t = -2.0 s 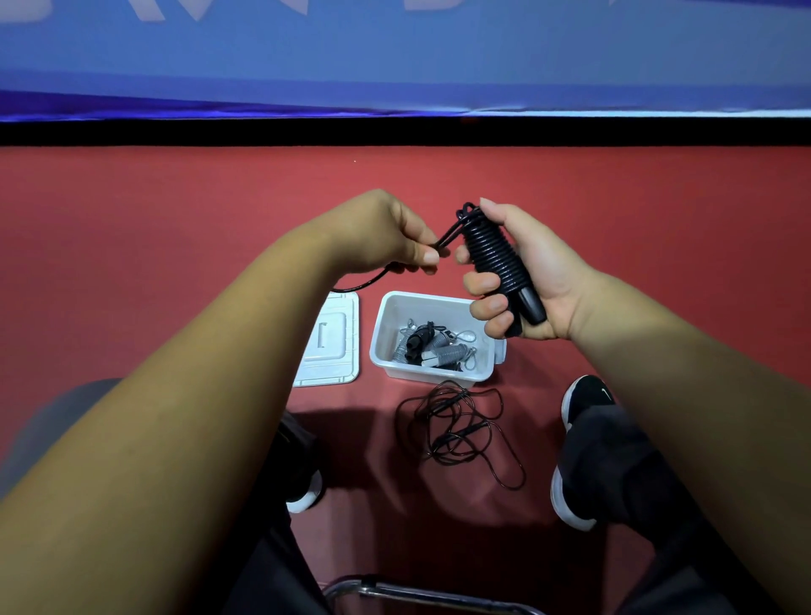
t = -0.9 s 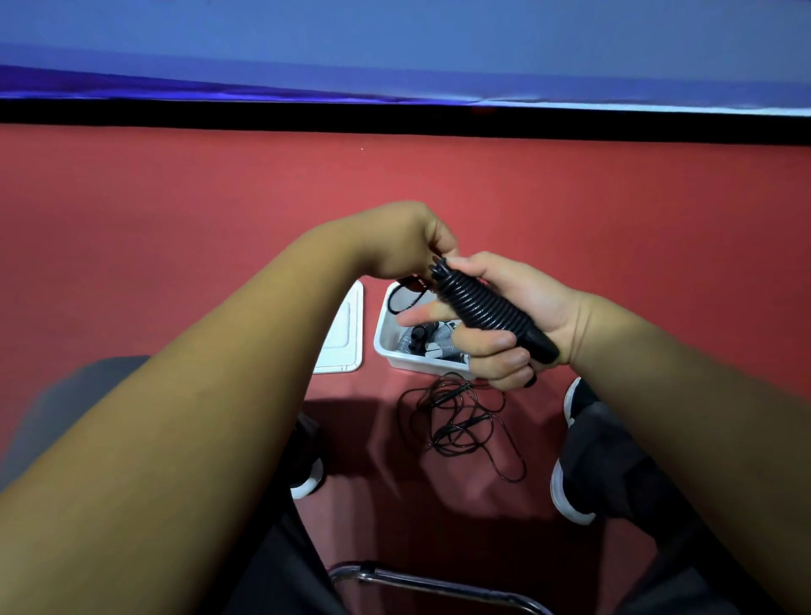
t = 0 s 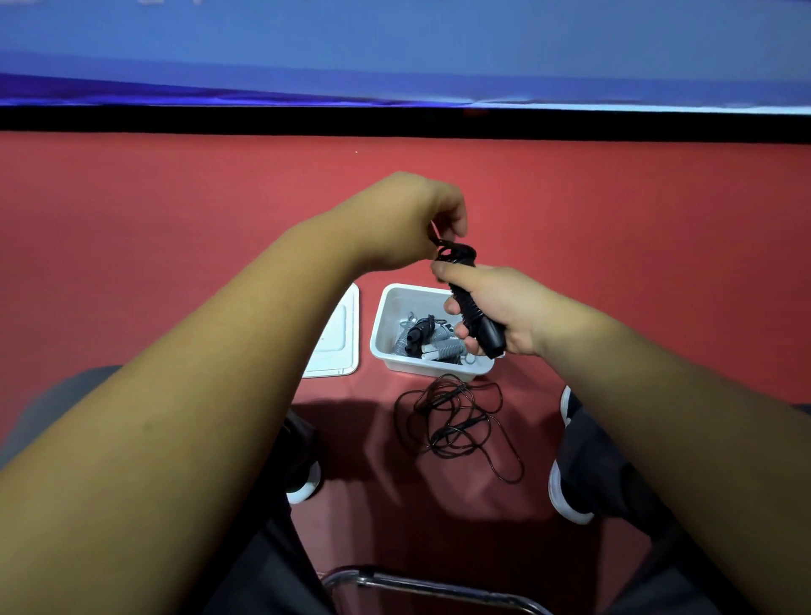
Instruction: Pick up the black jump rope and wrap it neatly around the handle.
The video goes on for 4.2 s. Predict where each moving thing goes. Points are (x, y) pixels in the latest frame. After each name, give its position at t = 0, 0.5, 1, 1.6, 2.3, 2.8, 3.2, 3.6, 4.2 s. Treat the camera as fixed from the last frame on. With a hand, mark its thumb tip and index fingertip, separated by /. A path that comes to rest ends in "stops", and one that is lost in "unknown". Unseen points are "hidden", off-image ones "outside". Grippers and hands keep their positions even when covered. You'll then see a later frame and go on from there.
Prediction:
black jump rope with thick handles: (471, 302) (476, 284) (476, 276) (464, 283) (465, 281) (464, 276) stops
left hand: (424, 245)/(453, 232) (451, 215)/(437, 249) (432, 218)/(421, 216) (427, 229)/(428, 224) (426, 234)/(448, 221) (419, 228)/(431, 225) (414, 228)/(439, 222) (412, 226)/(436, 216) (415, 229)/(448, 222)
right hand: (429, 265)/(442, 285) (469, 212)/(435, 264) (464, 221)/(446, 264) (456, 235)/(442, 269) (461, 234)/(436, 277) (461, 227)/(440, 270) (462, 224)/(442, 268) (461, 225)/(441, 268) (456, 219)/(437, 271)

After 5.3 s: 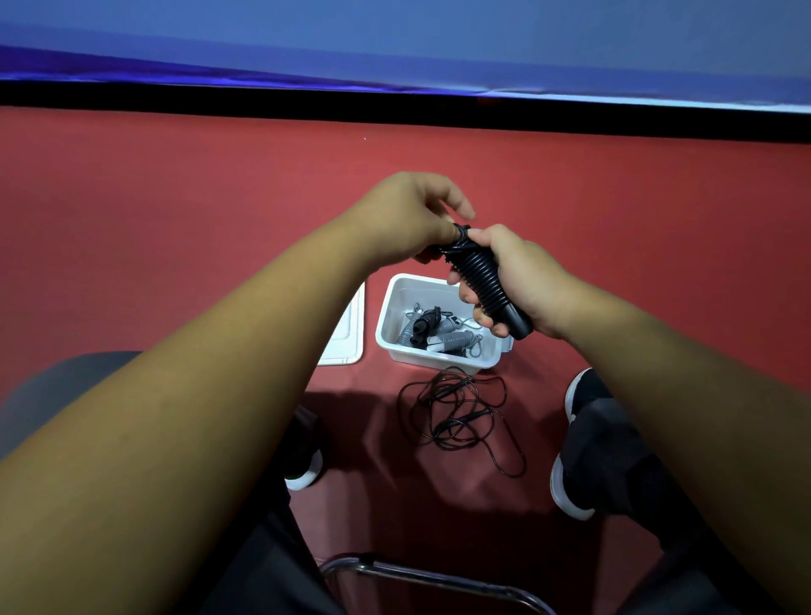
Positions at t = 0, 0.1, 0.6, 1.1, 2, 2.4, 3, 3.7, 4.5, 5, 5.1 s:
black jump rope with thick handles: (484, 279) (483, 281) (476, 268) (465, 279) (457, 255) (438, 256) (427, 313) (462, 338) stops
black jump rope with slim handles: (455, 415) (455, 415) (455, 415) (455, 415) (455, 415) (455, 415) (455, 415) (455, 415) (446, 400) (450, 360) (456, 337)
left hand: (450, 235)/(460, 224) (452, 232)/(460, 227) (406, 176)/(417, 178) (432, 184)/(429, 182) (464, 201)/(456, 223) (461, 205)/(444, 224) (451, 272)/(431, 285) (437, 320)/(440, 338) (426, 394)/(423, 386) (448, 319)/(447, 319) (450, 283)/(449, 284)
right hand: (473, 235)/(452, 284) (472, 236)/(450, 284) (459, 214)/(438, 281) (471, 229)/(432, 282) (488, 250)/(444, 296) (481, 286)/(468, 314) (482, 320)/(472, 329) (483, 359)/(471, 365) (470, 400)/(463, 411) (491, 358)/(473, 352) (487, 356)/(452, 334)

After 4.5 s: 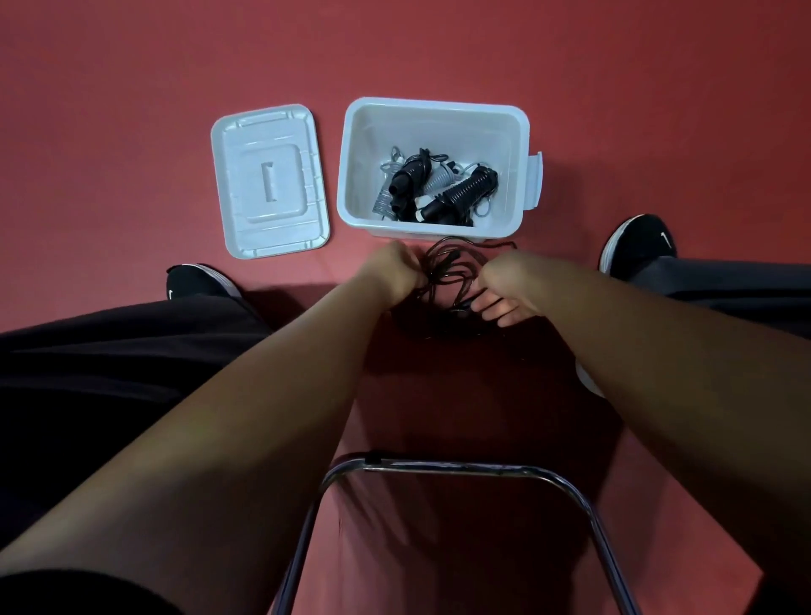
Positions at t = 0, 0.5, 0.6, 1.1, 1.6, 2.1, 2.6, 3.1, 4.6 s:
black jump rope with slim handles: (446, 279) (450, 240) (458, 205) hidden hidden hidden hidden (463, 74) (477, 125)
left hand: (420, 283)/(415, 272) (442, 179)/(442, 181) (444, 97)/(441, 99) unknown
right hand: (478, 281)/(469, 295) (518, 236)/(486, 227) (521, 246)/(454, 209) unknown

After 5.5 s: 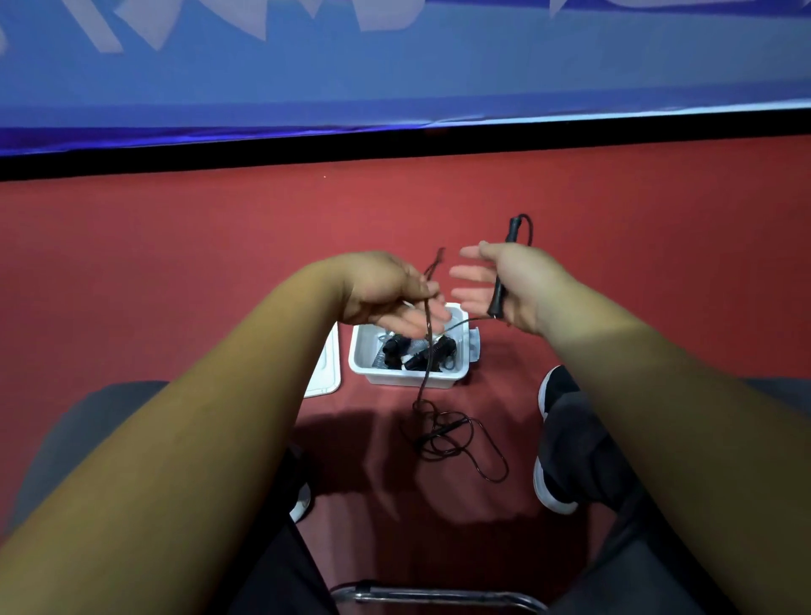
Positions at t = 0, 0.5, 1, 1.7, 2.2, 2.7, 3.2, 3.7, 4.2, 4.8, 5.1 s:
black jump rope with slim handles: (431, 323) (434, 309) (450, 309) (439, 306) (434, 291) (463, 311) (441, 298) (451, 304) (437, 303) (440, 296) (458, 302)
left hand: (434, 289)/(441, 305) (374, 241)/(397, 244) (443, 332)/(452, 332) (375, 222)/(383, 222) (415, 340)/(438, 342) (420, 238)/(434, 245) (378, 239)/(404, 257) (447, 322)/(449, 332) (370, 230)/(379, 228) (439, 317)/(449, 327) (417, 219)/(431, 228)
right hand: (480, 251)/(459, 262) (430, 283)/(414, 295) (501, 222)/(481, 225) (435, 270)/(420, 306) (495, 208)/(475, 218) (447, 294)/(433, 299) (444, 245)/(428, 259) (502, 222)/(479, 229) (439, 285)/(423, 309) (497, 228)/(476, 231) (454, 285)/(441, 302)

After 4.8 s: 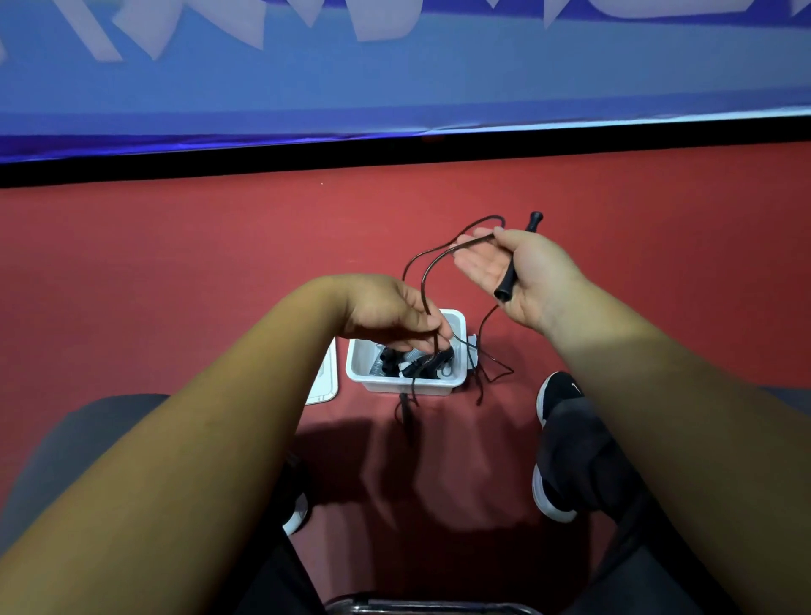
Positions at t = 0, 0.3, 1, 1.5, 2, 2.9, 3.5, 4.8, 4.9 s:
black jump rope with slim handles: (437, 304) (455, 310) (447, 292) (459, 303) (447, 313) (452, 308) (440, 273) (447, 263) (448, 260)
left hand: (436, 325)/(447, 336) (413, 228)/(427, 236) (393, 263)/(411, 285) (431, 302)/(442, 313) (362, 226)/(373, 235) (417, 259)/(427, 262) (418, 230)/(415, 238) (433, 230)/(428, 233) (433, 222)/(429, 230)
right hand: (493, 236)/(472, 240) (451, 293)/(438, 310) (448, 249)/(438, 261) (497, 234)/(475, 257) (427, 268)/(401, 310) (412, 298)/(404, 319) (426, 291)/(422, 288) (411, 279)/(418, 281) (414, 270)/(413, 279)

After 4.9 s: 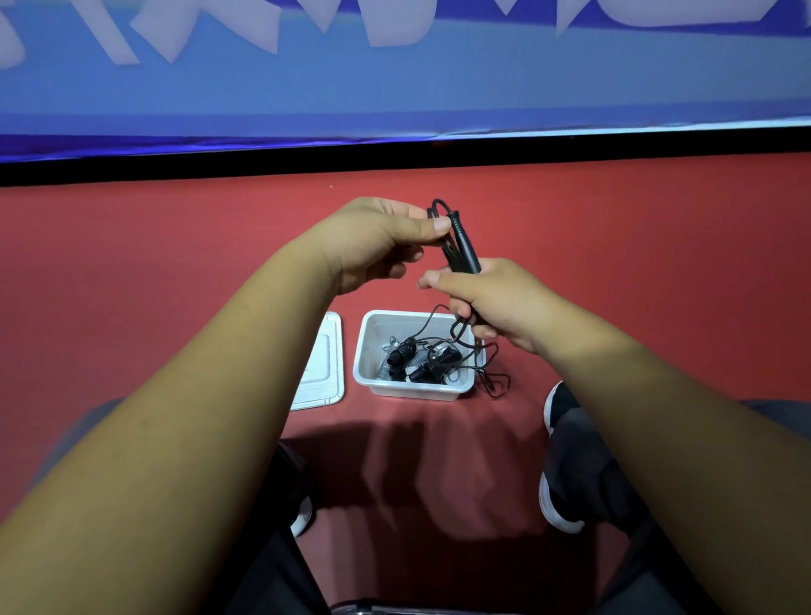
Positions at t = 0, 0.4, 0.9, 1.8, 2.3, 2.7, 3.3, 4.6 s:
black jump rope with slim handles: (463, 266) (491, 242) (526, 233) (493, 242) (428, 328) (431, 325) (459, 256) (454, 260)
left hand: (449, 227)/(444, 235) (433, 306)/(468, 290) (446, 341)/(459, 335) (375, 257)/(387, 257) (423, 262)/(439, 256) (425, 255)/(440, 240) (390, 261)/(395, 263) (433, 215)/(436, 227)
right hand: (428, 276)/(426, 284) (459, 221)/(435, 242) (503, 194)/(474, 214) (467, 232)/(450, 262) (427, 382)/(390, 379) (413, 348)/(421, 370) (437, 262)/(423, 269) (446, 259)/(427, 262)

